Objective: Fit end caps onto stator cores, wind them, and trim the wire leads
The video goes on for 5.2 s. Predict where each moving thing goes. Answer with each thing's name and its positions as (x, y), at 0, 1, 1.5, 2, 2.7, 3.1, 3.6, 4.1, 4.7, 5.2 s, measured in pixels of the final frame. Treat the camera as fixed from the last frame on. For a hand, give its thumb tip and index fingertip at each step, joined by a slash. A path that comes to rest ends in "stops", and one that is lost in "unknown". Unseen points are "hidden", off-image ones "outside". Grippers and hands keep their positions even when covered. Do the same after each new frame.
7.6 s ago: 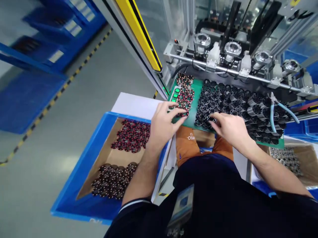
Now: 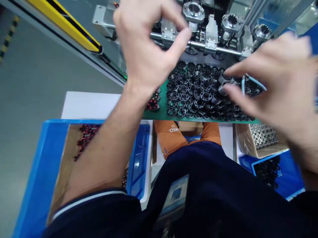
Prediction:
steel stator core with black end caps: hidden (147, 112) (139, 114) (134, 115) (122, 111) (130, 112) (123, 112) (93, 68) outside outside
steel stator core with black end caps: hidden (231, 126) (277, 120) (260, 118) (265, 120) (259, 119) (263, 121) (298, 108) outside (194, 6)
left hand: (192, 31)/(188, 33) (157, 118)/(137, 104) unknown
right hand: (223, 87)/(226, 77) (225, 142)/(238, 114) (269, 121)/(278, 116) (256, 120)/(262, 116) (262, 120)/(267, 118) (255, 120)/(261, 117) (255, 121)/(262, 116) (284, 110)/(299, 100) (198, 9)/outside (192, 27)/(192, 7)

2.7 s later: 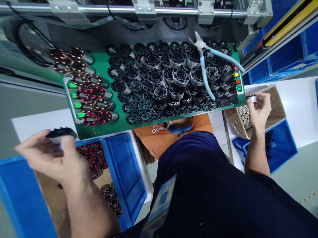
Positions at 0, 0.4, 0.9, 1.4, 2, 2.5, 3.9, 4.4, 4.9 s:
steel stator core with black end caps: (62, 136) (80, 131) (69, 134) outside outside outside outside outside outside
steel stator core with black end caps: (251, 100) (245, 99) (250, 100) (283, 83) outside outside outside stops
left hand: (84, 144)/(54, 129) (92, 138)/(71, 119) (86, 137)/(60, 120) outside outside outside outside outside outside
right hand: (248, 100)/(253, 96) (240, 101)/(247, 95) (240, 102)/(249, 94) (267, 87)/(287, 69) outside outside outside outside outside

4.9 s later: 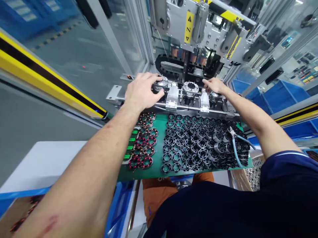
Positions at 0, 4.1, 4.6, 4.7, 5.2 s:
stator wound with red wire: hidden (211, 200) (209, 207) (209, 211) (207, 210)
left hand: (162, 92)/(161, 78) (193, 207)/(193, 209) (197, 203)/(197, 204) (196, 202)/(196, 201) (198, 204)/(197, 206)
right hand: (202, 69)/(206, 83) (212, 205)/(207, 188) (210, 211)/(206, 195) (209, 215)/(206, 195) (207, 218)/(203, 198)

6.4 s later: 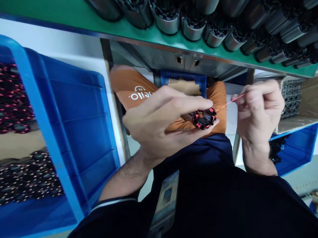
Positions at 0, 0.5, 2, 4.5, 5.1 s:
stator wound with red wire: (204, 117) (203, 105) (209, 131) hidden hidden
left hand: (218, 122)/(214, 105) (231, 104)/(213, 92) (211, 137)/(223, 127) unknown
right hand: (237, 97)/(238, 98) (219, 113)/(220, 112) (233, 140)/(233, 127) (226, 125)/(230, 127) (211, 133)/(212, 135)

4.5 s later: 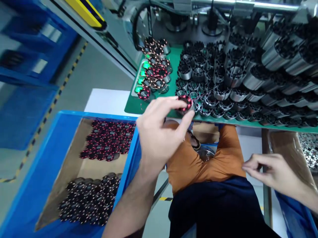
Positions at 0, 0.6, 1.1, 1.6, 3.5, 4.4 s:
stator wound with red wire: (184, 104) (196, 87) stops
stator wound with red wire: (144, 94) (143, 93) (213, 161) (223, 165) (217, 165) (219, 165)
left hand: (190, 111)/(189, 110) (156, 99)/(140, 90) (219, 172)/(211, 150) unknown
right hand: (244, 172)/(249, 175) (231, 178)/(234, 181) (222, 165)/(216, 140) (226, 161)/(222, 147) (219, 179)/(217, 150) (221, 168)/(219, 160)

